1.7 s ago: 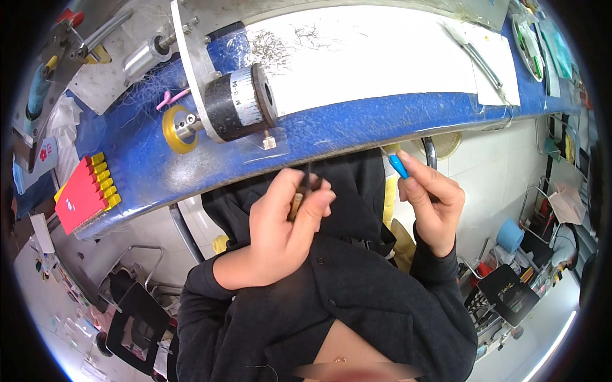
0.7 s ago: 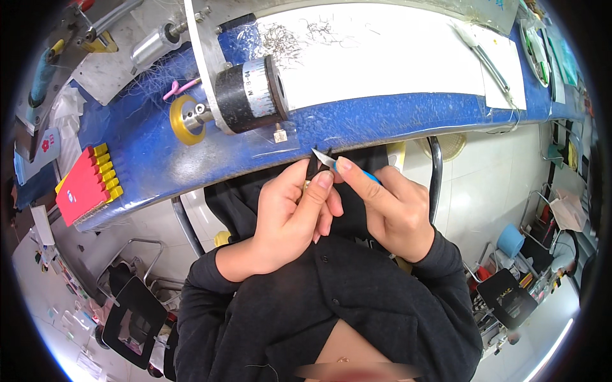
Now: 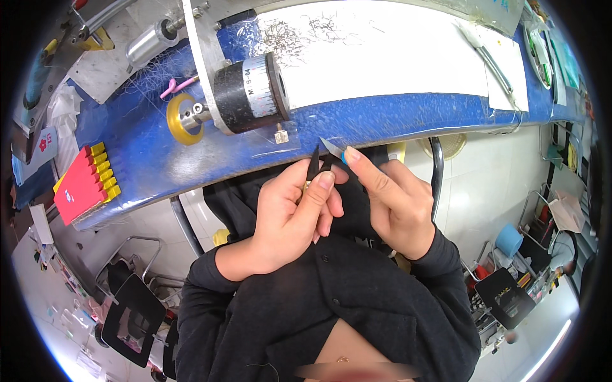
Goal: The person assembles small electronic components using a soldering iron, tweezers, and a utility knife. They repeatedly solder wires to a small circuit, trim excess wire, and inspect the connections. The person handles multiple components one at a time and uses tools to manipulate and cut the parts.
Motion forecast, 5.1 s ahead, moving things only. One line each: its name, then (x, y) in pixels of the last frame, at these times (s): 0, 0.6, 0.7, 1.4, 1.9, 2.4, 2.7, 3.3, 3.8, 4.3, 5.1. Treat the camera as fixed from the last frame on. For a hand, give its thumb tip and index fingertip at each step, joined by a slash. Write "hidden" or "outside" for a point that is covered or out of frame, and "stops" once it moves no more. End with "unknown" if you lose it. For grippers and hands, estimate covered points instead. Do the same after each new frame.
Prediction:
blue-handled utility knife: (356, 164) (384, 176) (386, 188) (386, 227) (396, 175) (528, 103) (523, 67) (533, 79) stops
black-bladed thread snips: (313, 179) (321, 208) (324, 212) (328, 224) (316, 215) (305, 210) (307, 203) (344, 262) (360, 205) (161, 4) hidden
left hand: (326, 174)/(342, 178) (336, 205)/(348, 221) (338, 213)/(348, 232) (343, 229)/(352, 246) (329, 213)/(341, 204) (331, 212)/(334, 187) (332, 205)/(331, 185) (359, 264)/(397, 259) outside unknown
right hand: (379, 184)/(349, 156) (386, 189)/(372, 156) (390, 197)/(369, 168) (402, 223)/(387, 196) (403, 189)/(396, 153) (518, 112)/(531, 95) (521, 73)/(527, 65) (401, 222)/(410, 202) (304, 201)/(275, 198) (138, 57)/outside unknown

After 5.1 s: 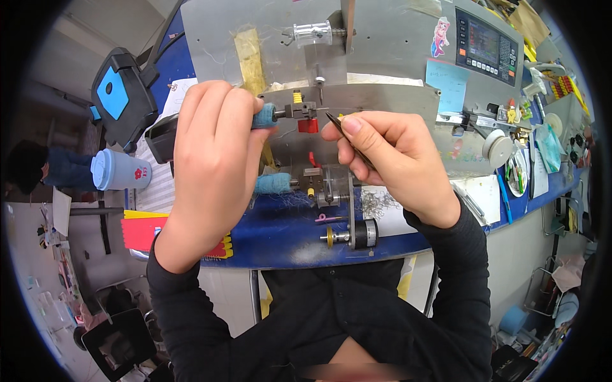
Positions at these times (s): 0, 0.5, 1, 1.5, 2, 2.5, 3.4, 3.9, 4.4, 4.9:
black-bladed thread snips: (356, 146) (352, 143) (369, 158) (373, 193) (380, 216) (352, 212) (399, 215) (362, 182) (360, 179) (424, 161)
small thin wire component: hidden hidden hidden hidden hidden hidden hidden hidden (326, 180) (360, 141)
white-and-blue wrapped spindle with red clamp: (265, 116) (265, 116) (263, 116) (292, 118) (262, 110) stops
blue wrapped spindle with red clamp: (274, 182) (274, 182) (274, 182) (274, 182) (274, 182) (295, 182) (277, 182) (271, 180) stops
left hand: (255, 131)/(253, 104) (251, 126)/(251, 108) (261, 127)/(257, 103) (301, 98)/(304, 94) (271, 183)/(266, 167) (282, 185)/(301, 156) (267, 189)/(275, 168) (324, 198)/(300, 203) (336, 190)/(322, 212) (334, 162)/(322, 141)
right hand: (345, 121)/(327, 142) (342, 117)/(320, 137) (359, 132)/(335, 153) (373, 198)/(352, 172) (380, 201)/(357, 195) (347, 185)/(344, 194) (370, 225)/(363, 208) (332, 175)/(334, 170) (330, 171)/(333, 171) (362, 133)/(364, 128)

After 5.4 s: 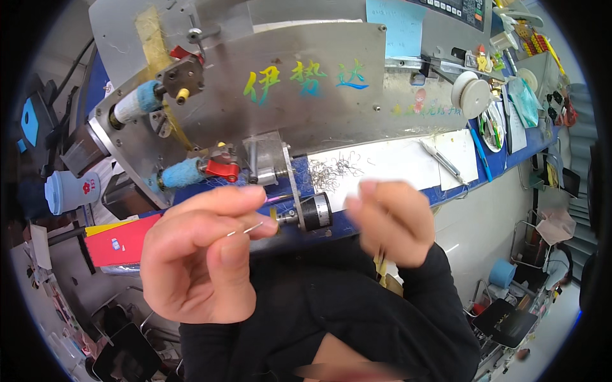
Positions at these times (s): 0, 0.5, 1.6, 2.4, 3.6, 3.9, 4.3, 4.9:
black-bladed thread snips: (382, 248) (463, 200) (375, 223) (437, 211) (383, 220) (423, 211) (436, 165) (312, 210)
soldering iron: (444, 162) (452, 175) (357, 189) (424, 182) (363, 190) (406, 188) (428, 155) (432, 158)
small thin wire component: (245, 230) (273, 226) (284, 215) (299, 206) (289, 210) (287, 210) (293, 205) (286, 209)
left hand: (238, 237)/(216, 222) (248, 226)/(250, 226) (272, 217)/(272, 215) (282, 209)/(284, 208) unknown
right hand: (366, 198)/(359, 195) (446, 181)/(448, 163) (356, 192)/(346, 169) (414, 191)/(418, 167) (363, 196)/(351, 170) (387, 199)/(395, 168) (433, 162)/(428, 143) (325, 206)/(314, 190)

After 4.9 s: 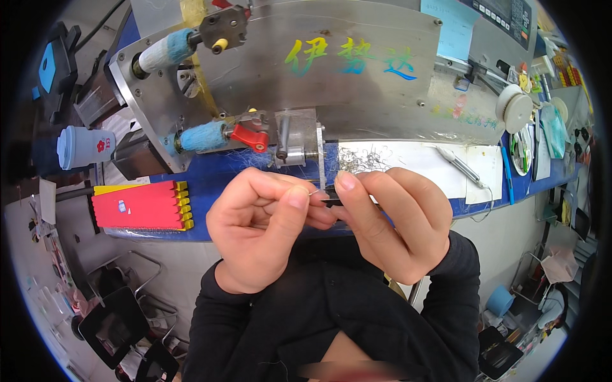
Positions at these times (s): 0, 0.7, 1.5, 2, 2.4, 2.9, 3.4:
black-bladed thread snips: (339, 199) (324, 195) (386, 220) (421, 242) (395, 224) (397, 216) (393, 224)
small thin wire component: (314, 193) (308, 193) (315, 199) (323, 212) hidden hidden hidden
left hand: (294, 195)/(296, 196) (291, 191)/(294, 195) (309, 202)/(304, 193) (310, 207)/(318, 202) (314, 199)/(320, 192) (334, 191)/(339, 190) (338, 194)/(342, 195)
right hand: (352, 197)/(347, 177) (356, 207)/(329, 180) (326, 204)/(334, 186) (336, 231)/(358, 233) (331, 230)/(352, 227) (339, 219)/(381, 208) (347, 215)/(380, 212)

